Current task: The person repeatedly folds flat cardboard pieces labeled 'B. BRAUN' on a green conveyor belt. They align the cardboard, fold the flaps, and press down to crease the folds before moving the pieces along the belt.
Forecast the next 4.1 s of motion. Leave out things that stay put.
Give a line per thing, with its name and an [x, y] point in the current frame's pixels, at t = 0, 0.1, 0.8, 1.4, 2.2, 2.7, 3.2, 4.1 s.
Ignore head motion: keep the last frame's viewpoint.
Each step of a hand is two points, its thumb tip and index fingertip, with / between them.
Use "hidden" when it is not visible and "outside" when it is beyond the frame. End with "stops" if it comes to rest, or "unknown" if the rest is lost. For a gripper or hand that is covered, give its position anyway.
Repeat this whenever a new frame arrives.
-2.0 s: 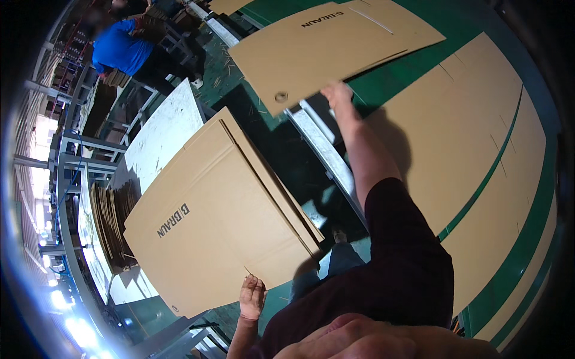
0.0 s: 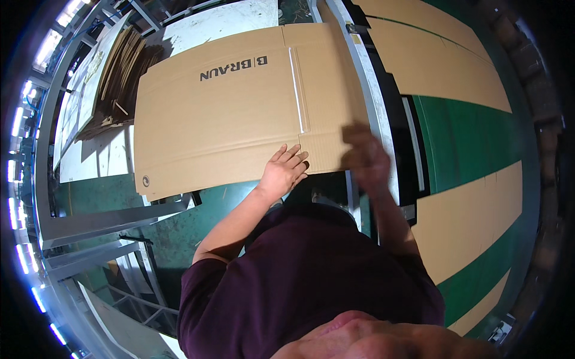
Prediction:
B. BRAUN printed cardboard box blank: [469, 220] [469, 220] [469, 220] [469, 220] [469, 220] [469, 220] [462, 90] [406, 66]
left hand: [306, 175]/[305, 166] [306, 176]/[305, 167] [306, 175]/[303, 165] [303, 173]/[302, 166] [303, 171]/[302, 154] [301, 174]/[301, 156] [295, 175]/[293, 156] [293, 178]/[292, 158]
right hand: [362, 147]/[365, 140] [327, 156]/[325, 149] [306, 163]/[298, 150] [306, 162]/[298, 150] [313, 169]/[300, 142] [393, 146]/[401, 129] [428, 134]/[433, 119] [431, 98]/[430, 97]

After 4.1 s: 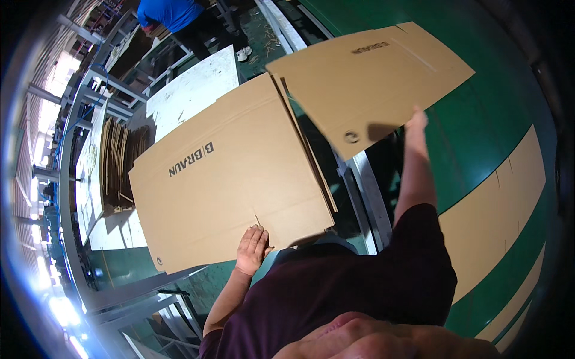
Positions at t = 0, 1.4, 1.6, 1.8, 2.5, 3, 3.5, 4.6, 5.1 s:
B. BRAUN printed cardboard box blank: [373, 81] [223, 194] [228, 191] [229, 191] [227, 191] [224, 186] stops
B. BRAUN printed cardboard box blank: [519, 296] [519, 296] [519, 296] [519, 296] [519, 296] [519, 296] [519, 296] [414, 97] [409, 83]
left hand: [273, 247]/[266, 232] [275, 266]/[277, 258] [254, 284]/[256, 276] [266, 261]/[264, 252] [279, 249]/[273, 246] [276, 248]/[271, 235] [271, 253]/[267, 239] [270, 252]/[266, 238] [278, 250]/[271, 236]
right hand: [415, 104]/[413, 102] [245, 246]/[241, 252] [273, 248]/[271, 257] [344, 226]/[338, 222] [284, 237]/[276, 228] [337, 219]/[336, 204] [407, 163]/[408, 148] [401, 140]/[394, 141] [401, 101]/[398, 102]

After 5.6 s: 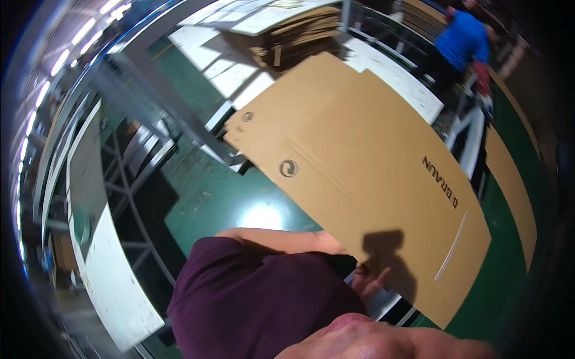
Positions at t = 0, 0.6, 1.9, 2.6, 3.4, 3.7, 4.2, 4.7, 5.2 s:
B. BRAUN printed cardboard box blank: [382, 184] [343, 161] [381, 188] [366, 174] [373, 182] [373, 179] [377, 184] [403, 202] [376, 185]
left hand: [348, 253]/[356, 244] [312, 257]/[320, 251] [354, 247]/[362, 243] [356, 247]/[363, 242] [386, 188]/[398, 187] [377, 207]/[388, 205] [376, 221]/[389, 218] [465, 258]/[478, 234] [364, 250]/[373, 240]
right hand: [389, 270]/[378, 248] [328, 216]/[309, 214] [447, 292]/[455, 291] [382, 254]/[385, 243] [442, 293]/[452, 292] [443, 293]/[454, 291] [439, 293]/[449, 291] [436, 286]/[445, 284] [407, 269]/[415, 256]

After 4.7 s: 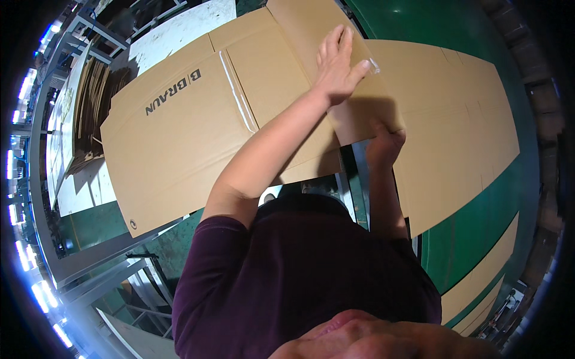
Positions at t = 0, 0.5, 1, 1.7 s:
B. BRAUN printed cardboard box blank: [216, 126] [206, 133] stops
left hand: [365, 66]/[350, 33] [272, 175]/[268, 160] [271, 189]/[263, 175] [271, 181]/[268, 167]
right hand: [376, 119]/[384, 106] [311, 151]/[305, 132] [282, 179]/[271, 167] [288, 87]/[309, 71]

